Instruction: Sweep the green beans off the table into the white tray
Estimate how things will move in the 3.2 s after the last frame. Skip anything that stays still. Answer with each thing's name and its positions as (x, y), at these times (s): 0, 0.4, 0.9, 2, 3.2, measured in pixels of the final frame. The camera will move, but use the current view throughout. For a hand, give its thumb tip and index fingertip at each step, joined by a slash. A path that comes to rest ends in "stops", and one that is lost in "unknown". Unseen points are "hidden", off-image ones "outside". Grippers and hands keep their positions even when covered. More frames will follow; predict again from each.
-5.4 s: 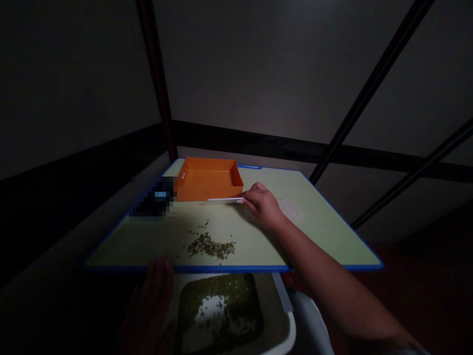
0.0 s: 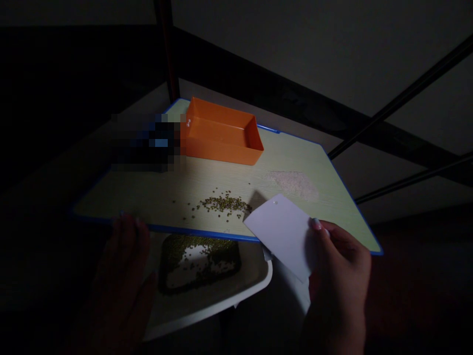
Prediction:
white plastic scraper card: (284, 235) (278, 234) (276, 234) (237, 268) (268, 250)
right hand: (313, 231)/(306, 221) (305, 227)/(300, 223) (312, 248)/(303, 235) (265, 318)/(252, 295) (311, 312)/(286, 281)

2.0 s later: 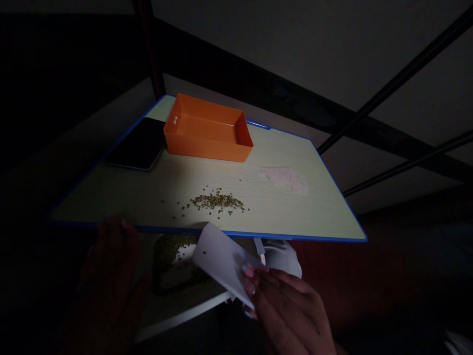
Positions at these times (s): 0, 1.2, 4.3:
white plastic scraper card: (228, 264) (257, 245) (298, 185)
right hand: (255, 310)/(243, 289) (297, 300)/(275, 273) (331, 189)/(325, 178)

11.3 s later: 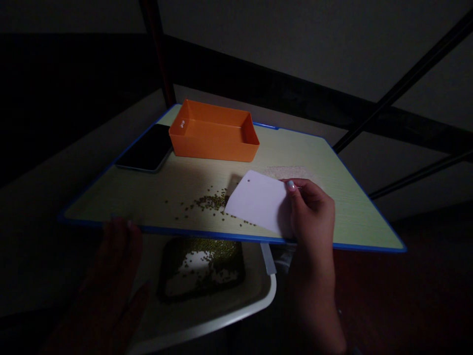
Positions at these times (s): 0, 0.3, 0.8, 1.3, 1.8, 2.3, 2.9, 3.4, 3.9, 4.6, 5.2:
white plastic scraper card: (261, 203) (256, 203) (256, 201) (253, 201) (250, 201) (250, 203) (246, 203) (240, 205) (237, 206) stops
pile of green beans: (211, 203) (210, 203) (209, 203) (207, 203) (205, 203) (206, 205) (206, 207) (204, 211) (202, 210) stops
right hand: (288, 185)/(281, 187) (284, 185)/(277, 185) (285, 185)/(277, 186) (282, 185)/(274, 185) (280, 185)/(271, 184) (278, 186)/(271, 186) (276, 186)/(266, 186) (268, 185)/(259, 185) (265, 186)/(255, 183) stops

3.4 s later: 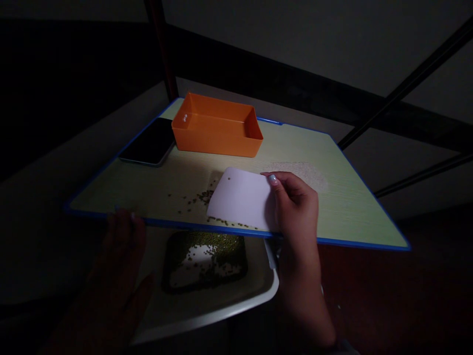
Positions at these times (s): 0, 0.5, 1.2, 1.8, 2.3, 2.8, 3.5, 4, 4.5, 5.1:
white plastic scraper card: (243, 199) (240, 200) (239, 201) (239, 202) (238, 202) (239, 204) (240, 204) (238, 205) (243, 201) (257, 201)
pile of green beans: (207, 204) (205, 203) (204, 201) (204, 200) (202, 199) (202, 198) (196, 200) stops
right hand: (272, 180)/(262, 179) (268, 180)/(258, 178) (265, 180)/(255, 177) (265, 182)/(255, 178) (264, 181)/(255, 179) (263, 183)/(259, 185) (266, 184)/(261, 185) (269, 189)/(263, 188) (272, 186)/(268, 184) (284, 184)/(284, 183)

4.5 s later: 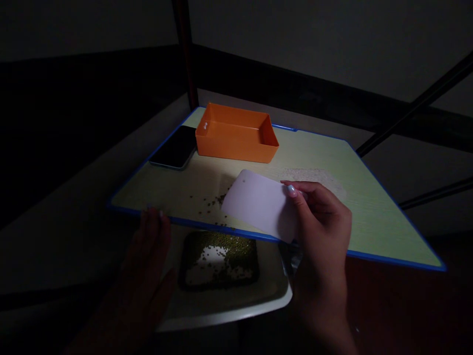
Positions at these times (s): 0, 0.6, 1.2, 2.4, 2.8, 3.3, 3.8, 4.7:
white plastic scraper card: (261, 204) (273, 205) (270, 207) (270, 205) (267, 205) (267, 202) (265, 202) (259, 201)
right hand: (290, 191)/(286, 189) (301, 190)/(301, 189) (298, 191)/(297, 190) (297, 189)/(296, 189) (292, 188)/(291, 187) (293, 187)/(292, 186) (292, 187)/(290, 185) (286, 187)/(283, 185)

